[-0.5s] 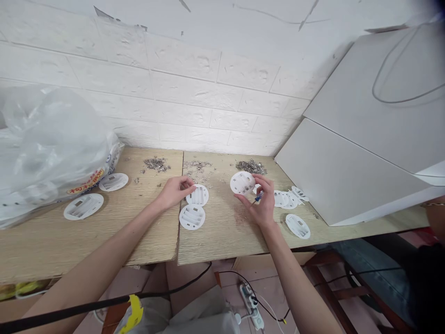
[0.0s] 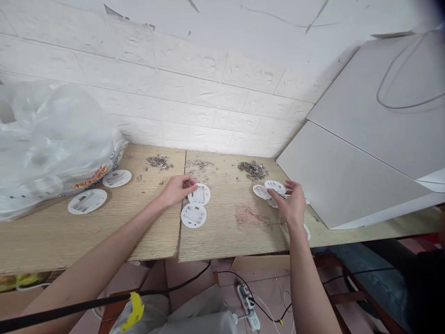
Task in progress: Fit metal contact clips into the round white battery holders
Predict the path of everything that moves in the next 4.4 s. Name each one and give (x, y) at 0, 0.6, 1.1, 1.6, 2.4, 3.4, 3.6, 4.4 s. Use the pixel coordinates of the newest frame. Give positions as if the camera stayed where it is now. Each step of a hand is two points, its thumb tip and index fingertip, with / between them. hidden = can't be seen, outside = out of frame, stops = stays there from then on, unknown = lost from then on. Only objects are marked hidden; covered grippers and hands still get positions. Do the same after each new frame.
round white battery holder: (275, 188) (265, 190) stops
round white battery holder: (199, 194) (199, 193) (178, 163) (178, 171) (183, 176) (186, 179) stops
small blue-handled screwdriver: hidden hidden (206, 177) hidden hidden (223, 173) (222, 175) (211, 183)
left hand: (200, 186)/(196, 188) (200, 185)/(196, 187) (179, 166)/(171, 159) (185, 169)/(178, 165) (191, 176)/(188, 169) (193, 180)/(193, 175) (194, 180)/(192, 178) (194, 182)/(192, 180)
right hand: (269, 187)/(286, 181) (255, 188)/(259, 181) (202, 180)/(202, 176) (245, 176)/(243, 171) (245, 166)/(240, 164) (200, 175)/(200, 173) (197, 179)/(197, 176) (196, 180)/(193, 182)

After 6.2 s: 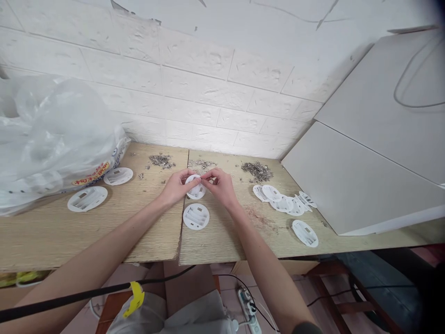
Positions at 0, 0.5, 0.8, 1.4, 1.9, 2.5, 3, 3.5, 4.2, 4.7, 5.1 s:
round white battery holder: (195, 187) (196, 189) (195, 190) (195, 189) (198, 176) (191, 176) stops
small blue-handled screwdriver: (214, 180) (215, 178) (216, 177) (218, 175) (223, 170) (210, 182) (205, 181) (201, 181) (204, 180) (206, 182) (209, 178)
left hand: (204, 181)/(199, 179) (204, 181)/(201, 181) (204, 183)/(199, 180) (203, 182)/(199, 180) (197, 171)/(200, 168) (192, 164)/(194, 171) stops
right hand: (202, 180)/(201, 180) (204, 184)/(202, 184) (203, 183)/(202, 185) (197, 182)/(201, 181) (202, 174)/(206, 177) (203, 178)/(203, 188) (203, 179)/(205, 188) (203, 180)/(204, 187) (204, 180)/(203, 183) (204, 181)/(204, 184) (213, 179)/(210, 180)

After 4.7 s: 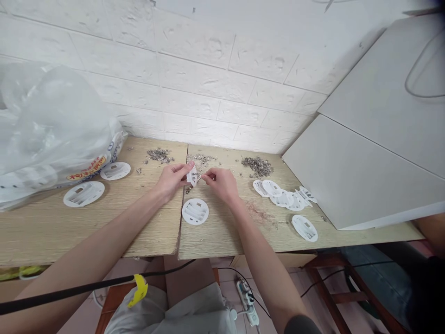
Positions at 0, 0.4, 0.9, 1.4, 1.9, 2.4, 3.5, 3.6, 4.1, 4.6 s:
right hand: (202, 176)/(203, 179) (212, 173)/(209, 175) (206, 178)/(203, 179) (207, 177)/(204, 181) (207, 177)/(203, 180) (205, 178)/(201, 183) (208, 177)/(202, 177) stops

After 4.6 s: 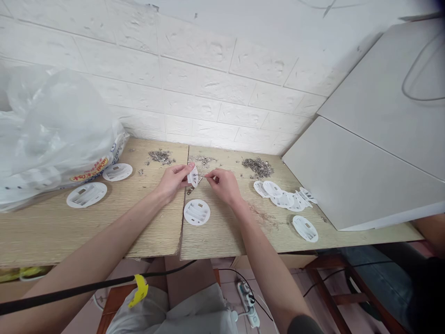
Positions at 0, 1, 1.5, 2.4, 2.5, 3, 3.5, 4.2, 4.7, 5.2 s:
round white battery holder: (193, 175) (192, 173) (201, 175) (214, 189) (215, 193) (215, 196) (215, 196) (213, 182) (210, 180) (200, 172)
small blue-handled screwdriver: (205, 177) (203, 175) (219, 163) (228, 173) (228, 174) (225, 177) (221, 182) (228, 206) (231, 200) (219, 175)
left hand: (196, 163)/(196, 172) (195, 162)/(196, 169) (203, 173)/(197, 167) (214, 180)/(212, 182) (216, 185)/(214, 188) (216, 189)/(213, 193) (217, 187)/(213, 189) (212, 184)/(215, 183) (210, 184)/(211, 187) (201, 177)/(206, 180)
right hand: (210, 178)/(204, 178) (208, 175)/(203, 177) (207, 171)/(208, 171) (220, 184)/(219, 182) (221, 188)/(220, 187) (221, 192)/(219, 192) (222, 189)/(222, 192) (221, 190)/(218, 187) (218, 186)/(216, 183) (208, 177)/(210, 179)

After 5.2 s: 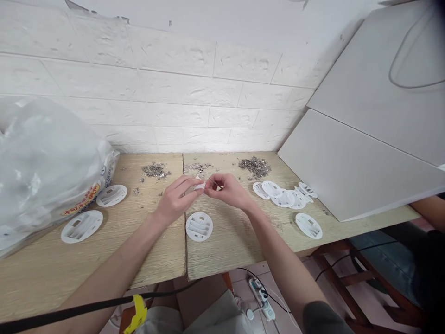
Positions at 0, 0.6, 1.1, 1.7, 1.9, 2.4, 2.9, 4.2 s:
round white battery holder: (197, 186) (193, 189) (194, 191) (196, 189) (196, 189) (198, 189) (200, 187) (214, 205)
small blue-handled screwdriver: (217, 187) (211, 174) (206, 186) (206, 186) (205, 185) (215, 183) (214, 191) (220, 188)
left hand: (199, 192)/(204, 194) (198, 181)/(194, 179) (196, 180)/(195, 184) (193, 177)/(197, 183) (195, 176)/(198, 184) (198, 180)/(198, 180) (202, 189)/(204, 187) (212, 199)/(212, 201)
right hand: (206, 191)/(208, 192) (206, 174)/(201, 178) (205, 185)/(201, 187) (205, 185)/(204, 189) (205, 186)/(205, 192) (206, 181)/(205, 181) (206, 186)/(209, 189) (216, 199)/(219, 203)

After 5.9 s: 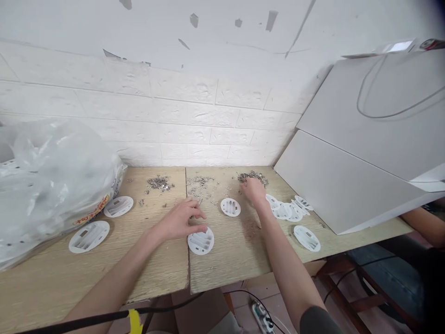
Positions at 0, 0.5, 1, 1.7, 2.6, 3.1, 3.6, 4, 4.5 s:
round white battery holder: (230, 207) (230, 207) (230, 207) (232, 208) (193, 199) (201, 197) (204, 199) (204, 198) (197, 201)
round white battery holder: (201, 240) (200, 228) (203, 230) (205, 234) stops
small blue-handled screwdriver: hidden hidden hidden (225, 179) (223, 177) (216, 185) (217, 184) (218, 185) (213, 186)
left hand: (207, 228)/(206, 221) (204, 220)/(199, 220) (209, 222)/(205, 223) (226, 205)/(219, 212) (201, 194)/(197, 189) (207, 204)/(202, 187) (211, 206)/(210, 190) (213, 204)/(209, 189) (204, 191)/(200, 189)
right hand: (244, 185)/(245, 185) (242, 184)/(239, 183) (208, 195)/(212, 195) (224, 186)/(223, 186) (211, 184)/(210, 183) (207, 191)/(203, 191) (209, 192)/(207, 191) (207, 191)/(209, 194) (205, 192)/(206, 195)

